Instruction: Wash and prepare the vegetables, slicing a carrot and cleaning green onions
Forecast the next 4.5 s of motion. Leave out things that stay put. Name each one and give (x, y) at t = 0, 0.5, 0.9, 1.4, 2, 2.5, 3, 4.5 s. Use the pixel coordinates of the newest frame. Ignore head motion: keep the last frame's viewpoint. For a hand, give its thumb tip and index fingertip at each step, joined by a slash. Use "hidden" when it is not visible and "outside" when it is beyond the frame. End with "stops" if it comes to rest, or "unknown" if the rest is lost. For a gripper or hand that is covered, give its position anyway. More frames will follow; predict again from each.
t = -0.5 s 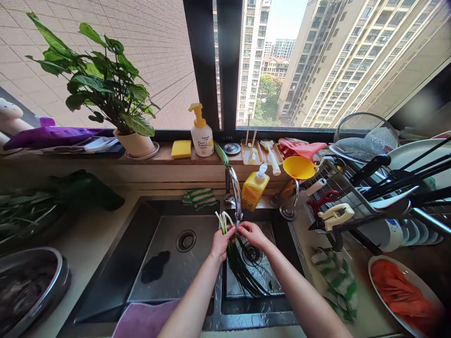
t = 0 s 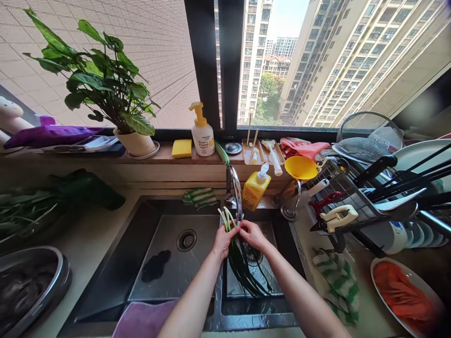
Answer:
bunch of green onions: (237, 255) (235, 255) (235, 256) (235, 256) (235, 257) (237, 258) (236, 258) (237, 265)
left hand: (239, 226)/(236, 223) (239, 230)/(236, 224) (238, 230)/(236, 226) (238, 228)/(236, 226) (240, 229)/(236, 233) (236, 227)/(238, 228) (228, 227)/(226, 224) (244, 238)/(240, 239)
right hand: (237, 230)/(239, 232) (236, 231)/(240, 232) (238, 231)/(239, 236) (240, 227)/(240, 233) (241, 231)/(242, 234) (238, 231)/(241, 233) (244, 246)/(238, 243) (238, 220)/(239, 223)

